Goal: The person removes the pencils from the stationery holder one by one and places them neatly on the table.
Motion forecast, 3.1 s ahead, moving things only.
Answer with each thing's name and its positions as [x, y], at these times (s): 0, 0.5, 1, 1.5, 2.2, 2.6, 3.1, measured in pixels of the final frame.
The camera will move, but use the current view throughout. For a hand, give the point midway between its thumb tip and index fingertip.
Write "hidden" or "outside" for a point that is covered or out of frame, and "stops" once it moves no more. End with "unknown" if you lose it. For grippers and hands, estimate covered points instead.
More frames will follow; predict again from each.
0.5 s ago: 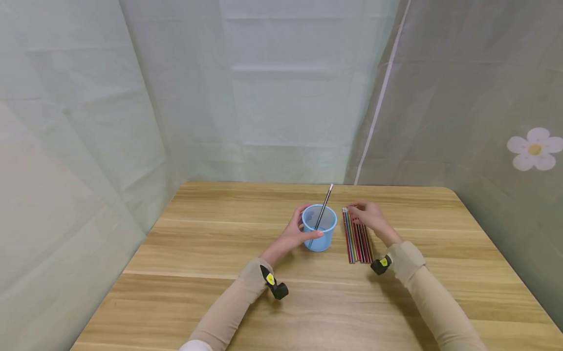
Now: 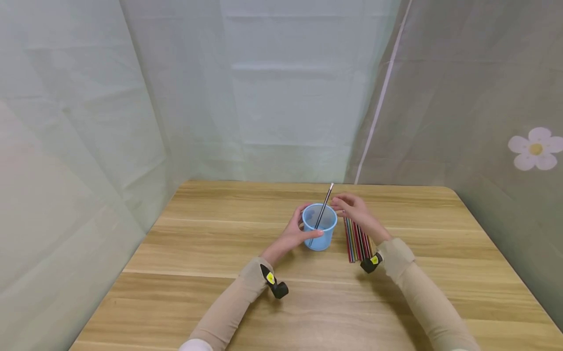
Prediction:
black striped pencil: [323, 208] [323, 208] [324, 206] [330, 203] [339, 200] [341, 199] [349, 194]
right hand: [323, 199] [318, 199] [318, 195] [327, 189] [336, 185] [340, 183] [348, 178]

